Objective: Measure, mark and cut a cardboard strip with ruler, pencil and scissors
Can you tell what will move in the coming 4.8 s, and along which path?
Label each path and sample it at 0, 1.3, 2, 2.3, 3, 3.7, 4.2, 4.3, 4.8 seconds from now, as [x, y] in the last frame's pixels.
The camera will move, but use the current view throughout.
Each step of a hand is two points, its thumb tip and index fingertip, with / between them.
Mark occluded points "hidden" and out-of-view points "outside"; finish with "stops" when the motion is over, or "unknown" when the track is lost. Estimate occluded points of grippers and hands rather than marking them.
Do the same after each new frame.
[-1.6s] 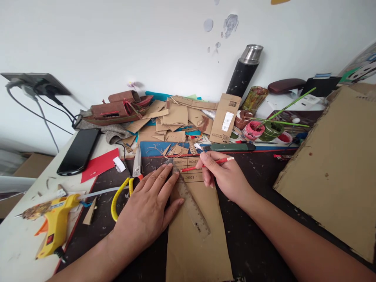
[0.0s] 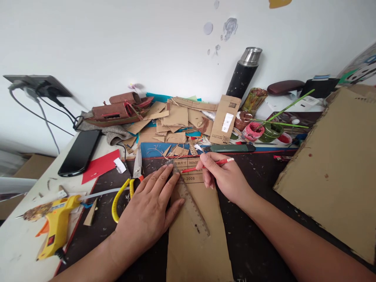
red pencil: [207, 166] [207, 166] [207, 166] [207, 167] [207, 166] [207, 166] [208, 165] [207, 164] [196, 164]
right hand: [200, 153]/[198, 170] [200, 153]/[198, 170] [199, 153]/[197, 170] [199, 153]/[197, 170] [200, 153]/[198, 170] [200, 153]/[198, 170] [202, 151]/[199, 168] [200, 152]/[198, 168] [189, 156]/[186, 167]

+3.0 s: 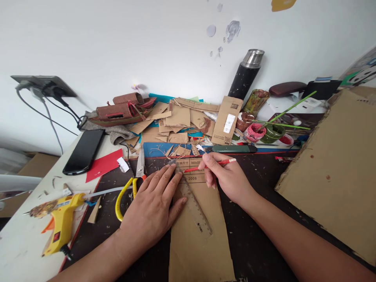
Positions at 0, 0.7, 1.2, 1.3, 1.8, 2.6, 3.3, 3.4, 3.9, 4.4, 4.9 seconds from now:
red pencil: [209, 166] [210, 166] [210, 165] [209, 164] [199, 164] [198, 165] [198, 166] [198, 167] [204, 175] [209, 182] [209, 183]
right hand: [202, 153]/[200, 170] [203, 153]/[200, 170] [204, 152]/[201, 168] [203, 152]/[200, 168] [192, 156]/[188, 167] [190, 158]/[187, 169] [190, 158]/[187, 171] [190, 159]/[187, 172] [196, 163]/[194, 181] [197, 169]/[198, 190] [196, 172]/[199, 192]

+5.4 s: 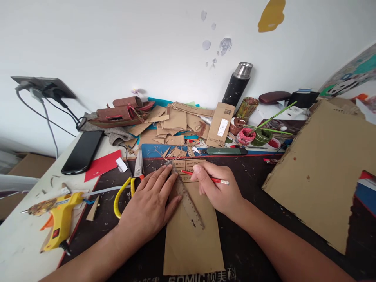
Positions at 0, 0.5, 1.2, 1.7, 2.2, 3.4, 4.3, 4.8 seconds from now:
clear plastic ruler: [185, 196] [189, 201] [195, 211] [188, 221] [172, 220] [172, 204] stops
red pencil: [205, 177] [209, 163] stops
printed cardboard strip: [192, 211] [192, 211] [199, 212] stops
left hand: [181, 195]/[177, 174] [179, 198]/[176, 185] [190, 209]/[190, 195] [187, 212]/[189, 203] [175, 206]/[184, 190] [173, 194]/[183, 177] unknown
right hand: [195, 167]/[192, 182] [207, 150]/[200, 165] [206, 149]/[200, 165] [211, 145]/[204, 161] stops

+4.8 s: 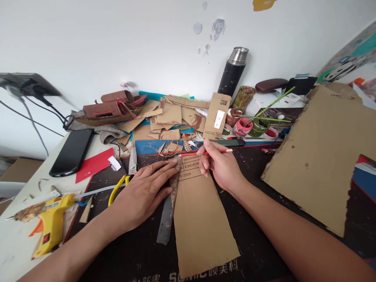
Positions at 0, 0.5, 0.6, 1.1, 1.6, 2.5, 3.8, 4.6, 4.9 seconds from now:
red pencil: [206, 154] [207, 152] [207, 152] [211, 151] [209, 152] [211, 157] [206, 163] [203, 175] [203, 179]
right hand: [205, 138]/[200, 155] [206, 137]/[201, 154] [207, 136]/[201, 154] [210, 135]/[204, 153] [210, 136]/[204, 153] [208, 143]/[201, 159] [196, 154]/[193, 167] [192, 165]/[194, 183] [190, 169]/[194, 188]

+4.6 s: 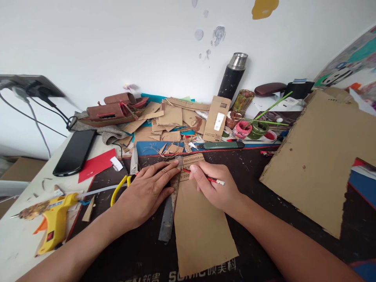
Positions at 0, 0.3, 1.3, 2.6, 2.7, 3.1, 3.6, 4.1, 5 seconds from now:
clear plastic ruler: [171, 197] [171, 197] [192, 208] [203, 199] [202, 198] [200, 195] [200, 192] stops
red pencil: [203, 176] [203, 180] [215, 156] [217, 153] stops
left hand: [173, 187]/[180, 170] [173, 187]/[181, 170] [181, 203]/[182, 182] [199, 210]/[200, 186] [197, 205]/[198, 183] [188, 195]/[191, 179] [187, 194]/[191, 176] stops
right hand: [192, 166]/[194, 183] [190, 170]/[195, 189] [210, 143]/[203, 158] [214, 138]/[204, 155] [214, 137]/[205, 153] [213, 138]/[204, 154] stops

